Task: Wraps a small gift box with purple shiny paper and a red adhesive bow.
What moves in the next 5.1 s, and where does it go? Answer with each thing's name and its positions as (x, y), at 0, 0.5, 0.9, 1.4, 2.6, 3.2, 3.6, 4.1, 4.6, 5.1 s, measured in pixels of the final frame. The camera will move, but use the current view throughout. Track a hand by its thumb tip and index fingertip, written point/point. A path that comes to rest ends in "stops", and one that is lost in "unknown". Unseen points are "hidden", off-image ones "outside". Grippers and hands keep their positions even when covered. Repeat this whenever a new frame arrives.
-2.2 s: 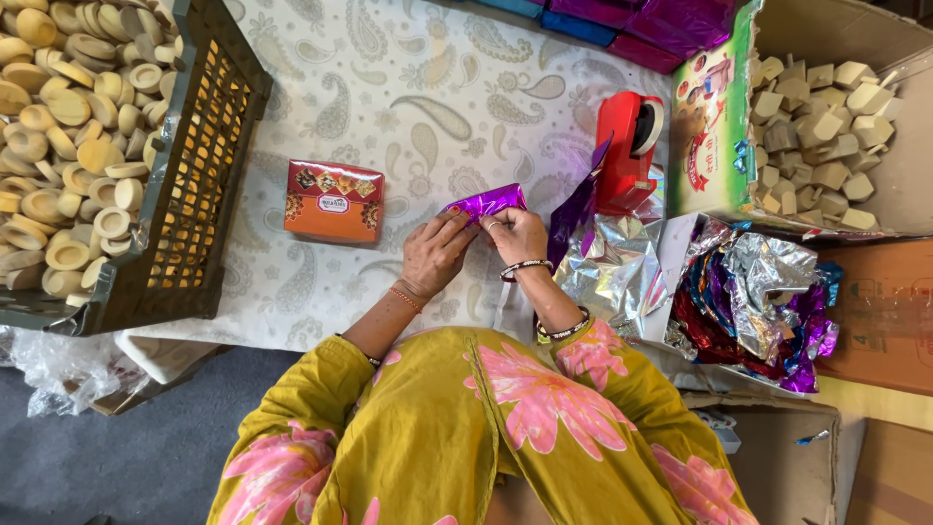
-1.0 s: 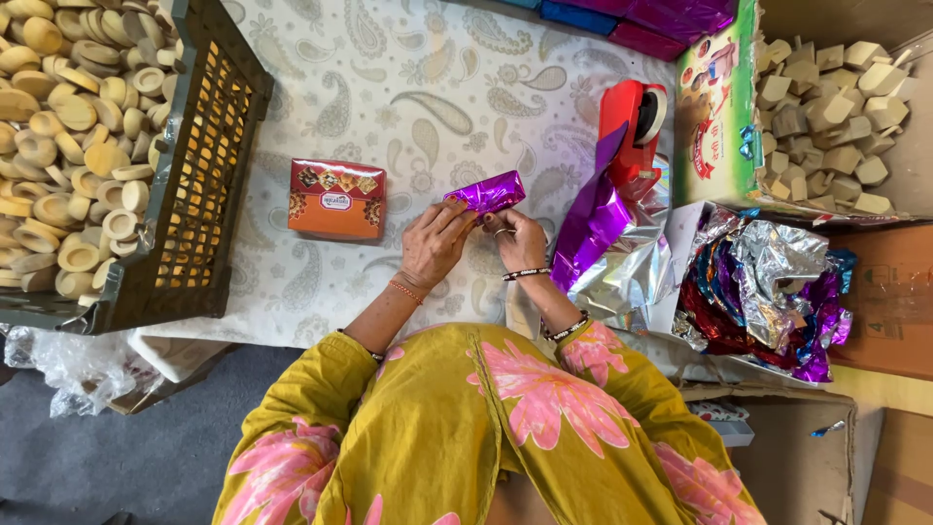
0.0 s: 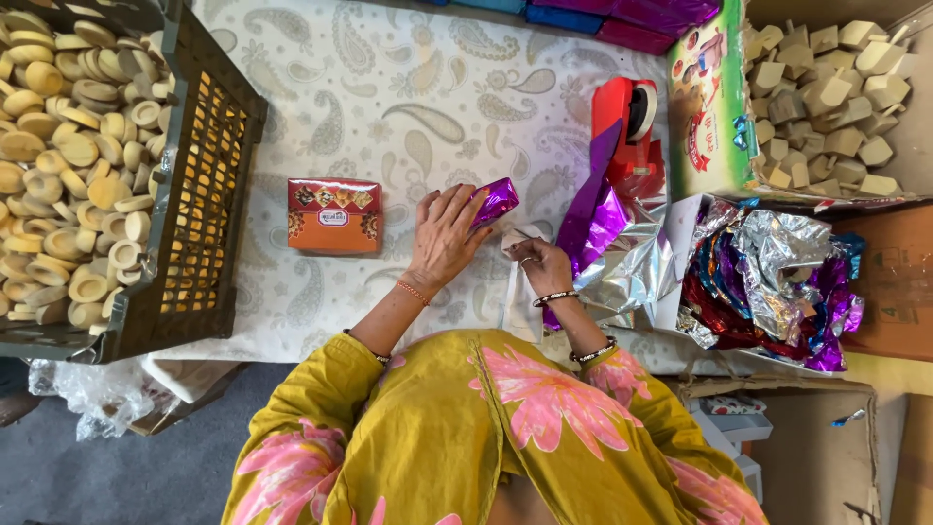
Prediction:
purple foil-wrapped gift box: (490, 203) (491, 204) (476, 206) (510, 234) (498, 198) (467, 141) (377, 19) outside outside outside
left hand: (487, 230)/(482, 189) (486, 236)/(486, 193) (468, 235)/(444, 193) (485, 259)/(490, 218) (467, 232)/(450, 204) (437, 172)/(426, 159) (344, 46)/(334, 40) outside outside outside
right hand: (521, 256)/(517, 249) (522, 243)/(522, 243) (521, 247)/(522, 246) (562, 216)/(518, 232) (543, 217)/(527, 221) (520, 161)/(503, 161) (430, 182)/(440, 143) (433, 168)/(441, 138) stops

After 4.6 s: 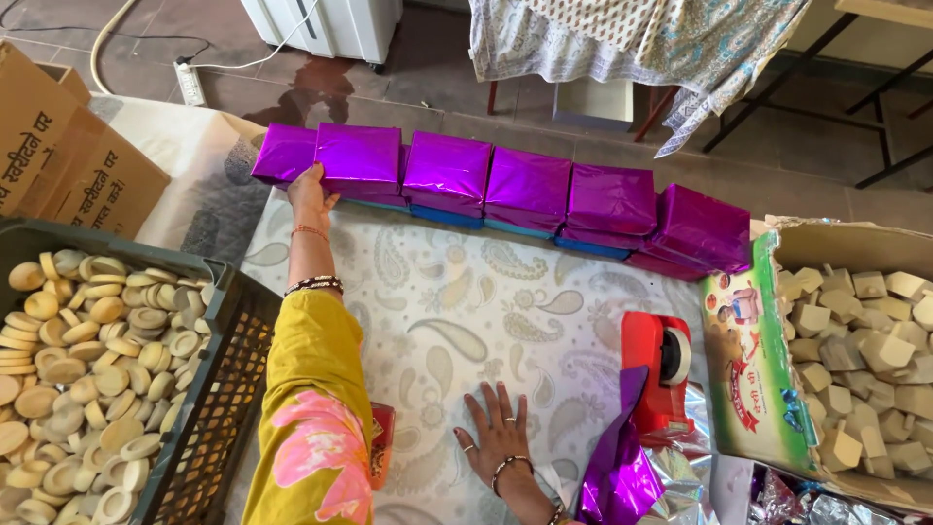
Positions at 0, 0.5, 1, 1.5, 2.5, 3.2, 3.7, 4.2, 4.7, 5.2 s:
purple foil-wrapped gift box: (359, 157) (372, 155) (376, 195) stops
orange printed gift box: (379, 443) (379, 443) (379, 443) (353, 428) (345, 452) stops
purple and silver foil sheet: (630, 474) (630, 474) (630, 474) (630, 474) (629, 476) (613, 483) (605, 485) (615, 495) (616, 496) (616, 461)
left hand: (318, 162)/(319, 160) (342, 176)/(306, 169) (340, 402)/(331, 384) (317, 438)/(304, 412) outside outside outside/(593, 520) outside/(590, 520) outside/(591, 518) (514, 479)/(528, 466)
right hand: (459, 431)/(470, 395) (457, 436)/(469, 398) (458, 444)/(469, 407) (460, 445)/(470, 402) outside outside outside outside outside outside

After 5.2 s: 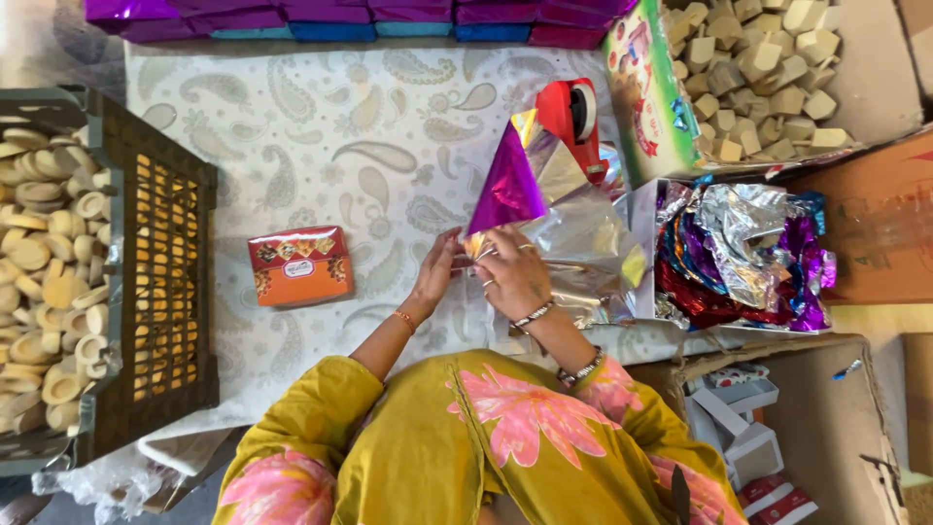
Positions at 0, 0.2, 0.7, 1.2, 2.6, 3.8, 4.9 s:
purple and silver foil sheet: (547, 219) (519, 228) (485, 231) (475, 259) (457, 246) (454, 249) (462, 240)
left hand: (449, 238)/(462, 231) (440, 252)/(429, 229) (410, 251)/(412, 248) (411, 254)/(403, 244) (445, 286)/(450, 268) (449, 255)/(441, 240) (478, 267)/(477, 250)
right hand: (479, 269)/(482, 260) (446, 286)/(441, 265) (455, 277)/(449, 267) (456, 275)/(453, 244) (449, 225)/(457, 201) (450, 239)/(446, 217) (446, 215)/(427, 195)

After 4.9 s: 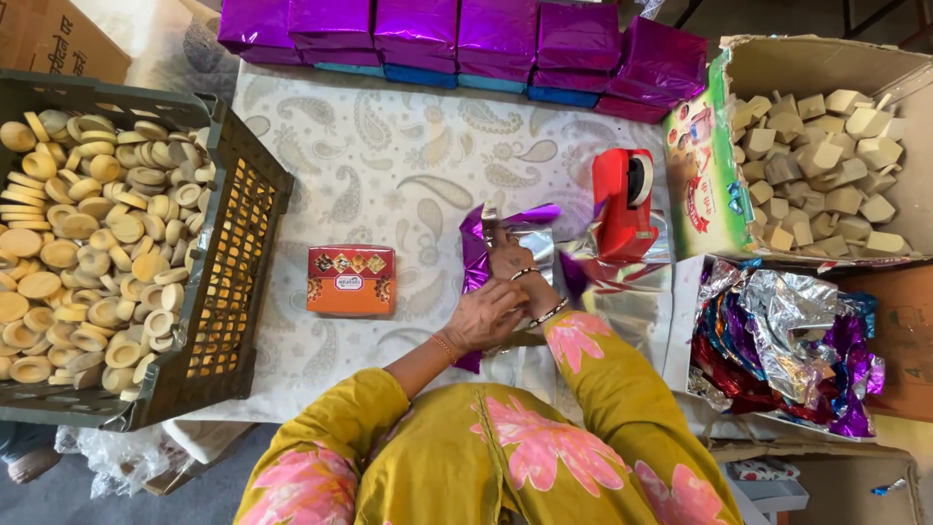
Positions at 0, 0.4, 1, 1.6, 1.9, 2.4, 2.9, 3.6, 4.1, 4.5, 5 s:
purple and silver foil sheet: (507, 284) (501, 287) (494, 288) (485, 290) (479, 281) stops
left hand: (521, 315)/(524, 298) (490, 301)/(478, 261) (421, 281)/(427, 254) (483, 291)/(486, 281) (459, 278)/(452, 238) (448, 305)/(440, 269) (330, 258)/(281, 246) (335, 265)/(331, 276) (336, 267)/(334, 272) (339, 267)/(314, 269) (353, 276)/(338, 282)
right hand: (495, 258)/(481, 236) (489, 275)/(488, 250) (470, 294)/(477, 241) (483, 276)/(473, 238) (479, 289)/(482, 232) (473, 281)/(478, 231) stops

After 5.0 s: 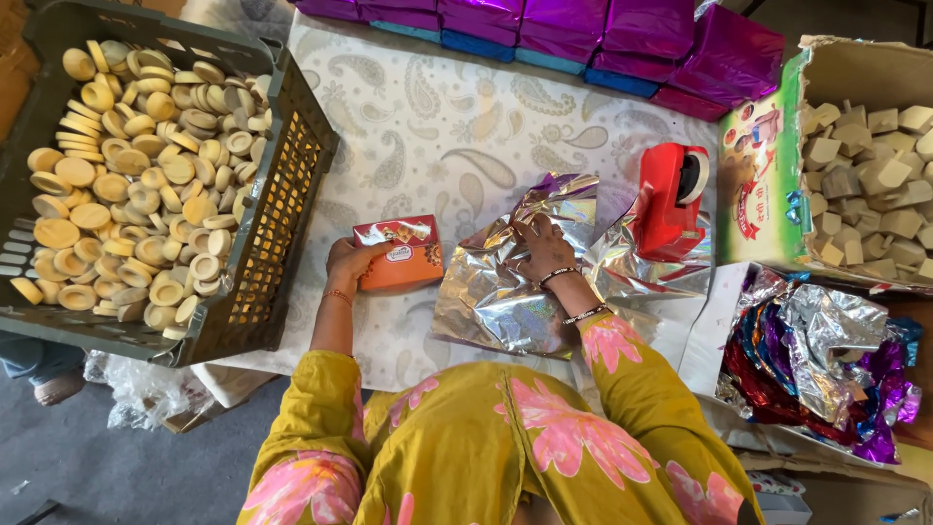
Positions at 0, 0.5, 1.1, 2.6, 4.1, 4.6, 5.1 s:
orange printed gift box: (398, 252) (409, 257) (526, 290) (536, 254) (522, 264) stops
purple and silver foil sheet: (516, 270) (524, 274) (536, 267) (530, 291) (530, 291) (538, 277) (540, 278)
left hand: (391, 246)/(375, 251) (400, 252)/(382, 239) (514, 277)/(518, 271) (496, 247)/(490, 234) (462, 279)/(458, 282) (515, 223)/(509, 198) (519, 229)/(503, 204)
right hand: (510, 269)/(514, 223) (513, 270)/(516, 224) (515, 264)/(518, 225) (543, 245)/(548, 238) (516, 298)/(512, 274) (522, 303)/(515, 279) (529, 313)/(514, 280)

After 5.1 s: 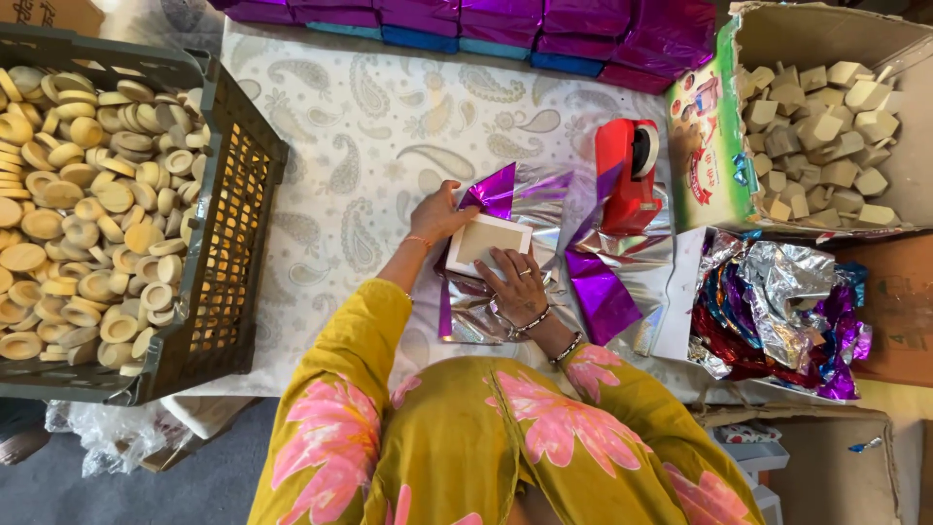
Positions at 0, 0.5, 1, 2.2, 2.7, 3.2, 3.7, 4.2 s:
orange printed gift box: (488, 248) (487, 247) (453, 237) (447, 231) (452, 226) (430, 232) (422, 228) (420, 225)
purple and silver foil sheet: (504, 255) (503, 251) (457, 256) (456, 248) (449, 243) (428, 246) (416, 246) (412, 241)
left hand: (478, 209)/(459, 187) (440, 198)/(435, 202) (386, 213)/(385, 215) (434, 292)/(445, 280) (434, 222)/(435, 220) (412, 295)/(402, 255) (367, 241)/(374, 242) (365, 218)/(364, 217)
right hand: (498, 292)/(479, 261) (494, 289)/(477, 262) (462, 279)/(445, 253) (460, 265)/(447, 242) (454, 261)/(451, 238) (453, 242)/(448, 232) (438, 248)/(448, 236) (437, 246)/(446, 234)

